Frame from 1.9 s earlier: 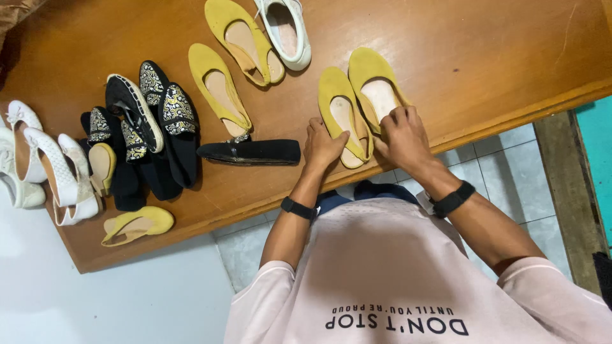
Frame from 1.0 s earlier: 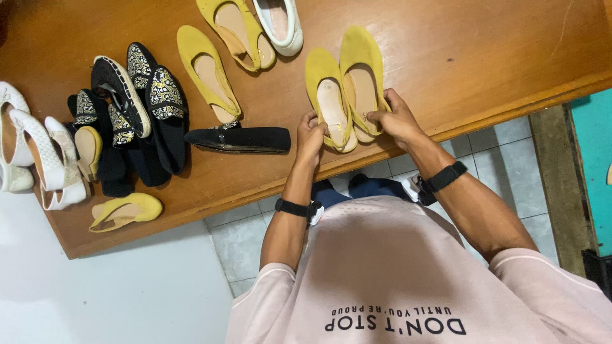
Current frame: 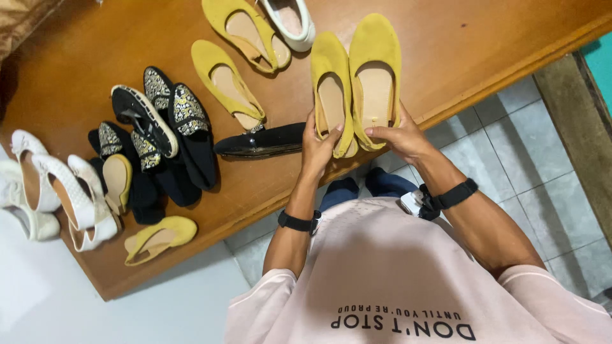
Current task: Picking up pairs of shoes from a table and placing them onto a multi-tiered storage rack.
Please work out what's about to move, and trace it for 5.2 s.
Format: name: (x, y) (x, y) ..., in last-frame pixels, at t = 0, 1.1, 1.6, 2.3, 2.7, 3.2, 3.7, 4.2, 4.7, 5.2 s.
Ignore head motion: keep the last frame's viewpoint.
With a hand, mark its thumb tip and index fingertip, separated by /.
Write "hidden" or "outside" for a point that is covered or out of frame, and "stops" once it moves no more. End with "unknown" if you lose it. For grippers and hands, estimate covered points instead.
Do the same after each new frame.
yellow slingback flat: (332, 93) outside outside outside outside outside outside outside hidden hidden
yellow slingback flat: (375, 81) outside outside outside outside outside outside outside hidden hidden
left hand: (339, 124)/(326, 104) outside outside outside outside outside outside outside outside (414, 237)/(410, 227)
right hand: (368, 132)/(373, 96) outside outside outside outside outside outside outside outside (550, 163)/(539, 156)

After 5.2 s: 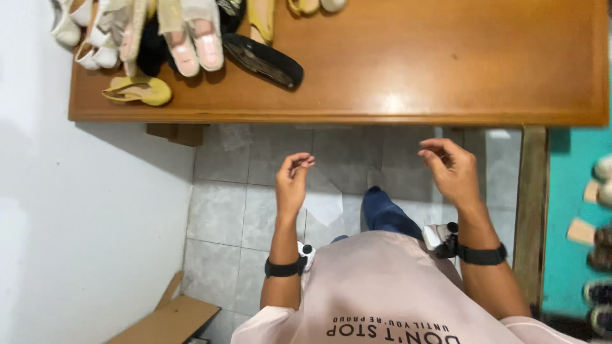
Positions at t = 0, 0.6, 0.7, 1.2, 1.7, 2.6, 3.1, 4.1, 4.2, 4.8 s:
black embroidered loafer: (263, 61) (263, 61) (263, 61) (261, 54) outside (330, 47) stops
white mesh mule: (206, 33) (206, 33) (206, 33) (209, 13) (214, 16) (280, 11) (352, 1) (428, 30) (428, 28) (431, 25)
beige mesh mule: (178, 36) (178, 36) (178, 36) (178, 36) (178, 36) (178, 36) (180, 23) (268, 14) (315, 25) (394, 25)
left hand: (304, 159)/(307, 152) (224, 78)/(225, 74) (217, 70)/(219, 67) (195, 32)/(187, 22) (208, 34)/(186, 21) (253, 51)/(238, 18) (181, 38)/(152, 26) (255, 15)/(254, 8) (299, 20)/(300, 16) (382, 36)/(374, 27)
right hand: (427, 150)/(424, 142) (314, 30)/(310, 25) (303, 23)/(300, 18) (252, 36)/(260, 21) (286, 18)/(292, 12) (250, 26)/(265, 7) (344, 10)/(346, 5) (444, 36)/(445, 33) (442, 36)/(446, 30) (444, 40)/(451, 34)

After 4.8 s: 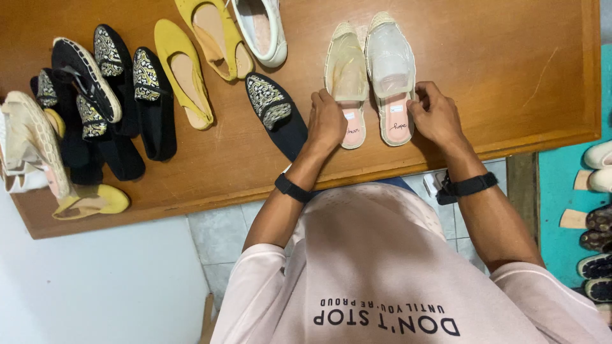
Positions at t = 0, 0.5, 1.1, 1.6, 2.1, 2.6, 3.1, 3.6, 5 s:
black embroidered loafer: (277, 115) (277, 115) (277, 115) (277, 115) (277, 115) (277, 115) (277, 115) (277, 115) (234, 88)
white mesh mule: (391, 78) (391, 76) (378, 78) stops
beige mesh mule: (347, 84) (348, 86) (331, 82) stops
yellow slingback flat: (183, 74) (183, 74) (185, 82) (191, 66) (196, 69) (213, 74) (215, 107) (210, 121) (217, 118)
yellow slingback flat: (214, 34) (214, 34) (214, 34) (201, 30) (229, 24) (197, 61) (217, 97) (218, 111) (193, 122)
left hand: (338, 104)/(325, 94) (334, 120)/(327, 101) (202, 131)/(198, 124) (190, 120)/(168, 110) (184, 112)/(167, 106) (193, 111)/(188, 105) (189, 146)/(190, 136) (201, 165)/(207, 154) (197, 153)/(201, 145)
right hand: (410, 102)/(417, 88) (407, 110)/(410, 91) (323, 63)/(320, 40) (198, 77)/(202, 58) (217, 61)/(229, 22) (171, 90)/(195, 54) (209, 142)/(222, 115) (218, 162)/(223, 132) (223, 133)/(218, 119)

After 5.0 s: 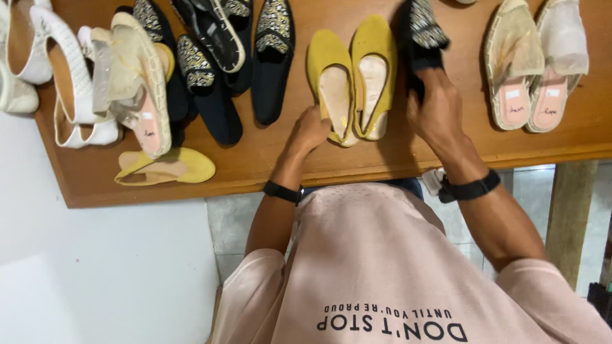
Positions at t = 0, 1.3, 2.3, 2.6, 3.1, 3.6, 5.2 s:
black embroidered loafer: (424, 43) (255, 33) (255, 33) (255, 33) hidden hidden hidden
yellow slingback flat: (332, 86) (338, 77) (443, 75) (562, 156) outside outside outside
yellow slingback flat: (374, 76) (379, 64) (520, 91) outside outside outside outside
left hand: (326, 119)/(327, 112) (343, 111)/(323, 95) (431, 135)/(426, 94) (522, 203)/(531, 169) outside outside outside
right hand: (413, 91)/(417, 73) (380, 99)/(392, 74) (492, 145)/(503, 104) (575, 224)/(582, 193) outside outside outside

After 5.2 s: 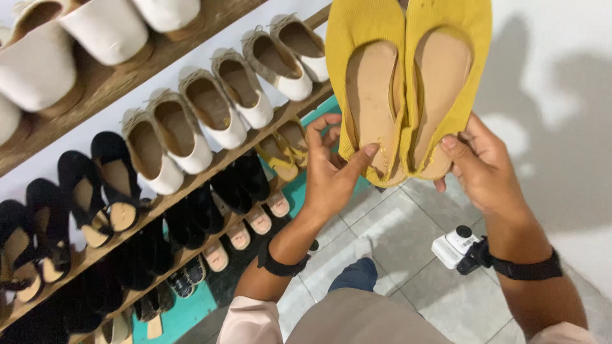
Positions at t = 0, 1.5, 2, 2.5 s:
yellow slingback flat: (368, 81) outside outside outside
yellow slingback flat: (443, 76) hidden outside outside
left hand: (373, 147)/(342, 118) outside outside outside

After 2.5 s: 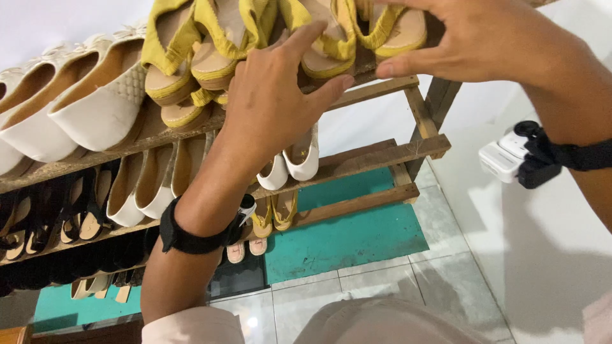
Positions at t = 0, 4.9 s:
left hand: (346, 84)/(315, 10) (204, 176)/(188, 160)

